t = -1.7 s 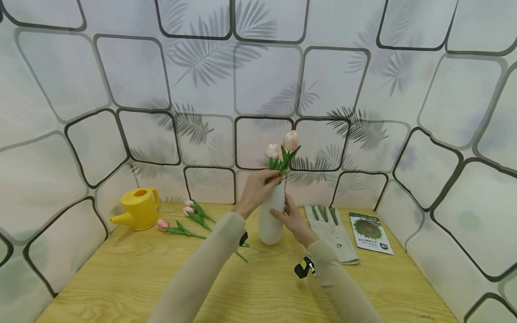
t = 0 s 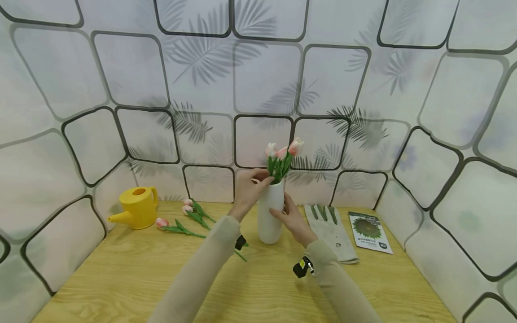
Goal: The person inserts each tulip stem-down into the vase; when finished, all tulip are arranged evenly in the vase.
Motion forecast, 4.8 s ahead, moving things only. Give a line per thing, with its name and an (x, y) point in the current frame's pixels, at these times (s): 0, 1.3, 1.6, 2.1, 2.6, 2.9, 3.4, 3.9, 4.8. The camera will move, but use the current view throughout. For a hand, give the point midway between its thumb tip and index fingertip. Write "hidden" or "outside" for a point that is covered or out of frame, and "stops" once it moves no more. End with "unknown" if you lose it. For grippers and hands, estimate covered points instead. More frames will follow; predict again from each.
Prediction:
pale pink tulip with green stem: (206, 226) (206, 226) (206, 226) (206, 226) (211, 230) (210, 230) (208, 220) (204, 211) (203, 185)
left hand: (271, 175) (218, 202) (212, 212) (211, 222) (214, 225) (213, 226) (208, 216) (202, 208) (208, 185)

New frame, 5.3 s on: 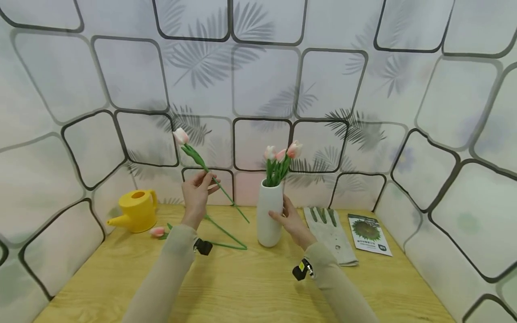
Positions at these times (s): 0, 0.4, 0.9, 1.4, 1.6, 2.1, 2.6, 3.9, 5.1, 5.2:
pale pink tulip with green stem: (208, 173) (207, 169) (203, 162) (212, 155) (217, 151) (233, 150) (252, 150) (274, 161) (274, 168) (274, 168)
left hand: (213, 171) (211, 166) (207, 158) (217, 154) (225, 153) (241, 154) (258, 157) (271, 177) (262, 177) (260, 178)

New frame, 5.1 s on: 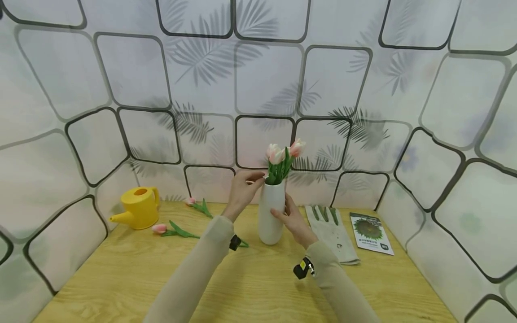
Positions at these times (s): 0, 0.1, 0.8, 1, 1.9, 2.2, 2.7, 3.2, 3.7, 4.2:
pink tulip with green stem: (194, 236) (194, 236) (194, 236) (194, 236) (194, 236) (199, 238) (199, 239) (196, 233) (197, 223) (198, 212)
left hand: (264, 175) (262, 176) (240, 191) (232, 198) (204, 225) (201, 232) (201, 235) (200, 228) (198, 219) (198, 209)

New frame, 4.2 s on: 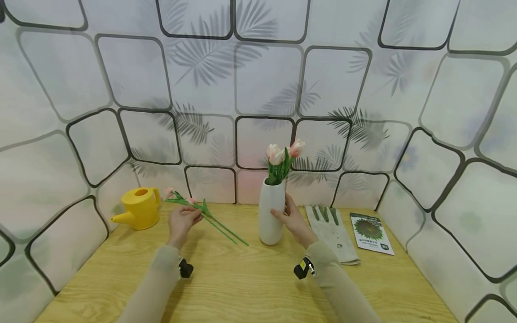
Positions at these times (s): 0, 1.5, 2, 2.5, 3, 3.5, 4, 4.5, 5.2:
pink tulip with green stem: (198, 212) (205, 178) (208, 166) (212, 161) (208, 153) (219, 146) (245, 142) (269, 150) (288, 160)
left hand: (199, 209) (209, 176) (213, 165) (214, 156) (212, 150) (226, 147) (252, 150) (271, 165) (282, 174)

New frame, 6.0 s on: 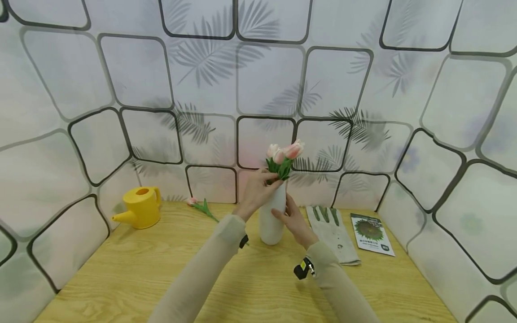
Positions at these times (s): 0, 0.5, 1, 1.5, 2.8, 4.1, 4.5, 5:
left hand: (281, 179) (278, 178) (256, 182) (235, 197) (217, 218) (216, 226) (214, 222) (209, 216)

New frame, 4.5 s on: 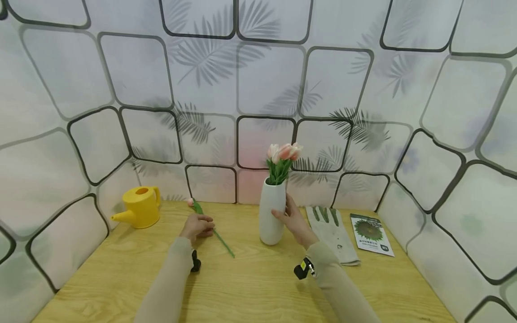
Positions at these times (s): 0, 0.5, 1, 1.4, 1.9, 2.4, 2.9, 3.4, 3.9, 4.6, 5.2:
pink tulip with green stem: (209, 225) (206, 220) (206, 211) (207, 198) (206, 186) (203, 169) (206, 162) (209, 154) (213, 148) (229, 138) (250, 144)
left hand: (213, 223) (209, 216) (209, 207) (211, 197) (210, 183) (207, 166) (210, 159) (213, 151) (223, 148) (240, 143) (259, 155)

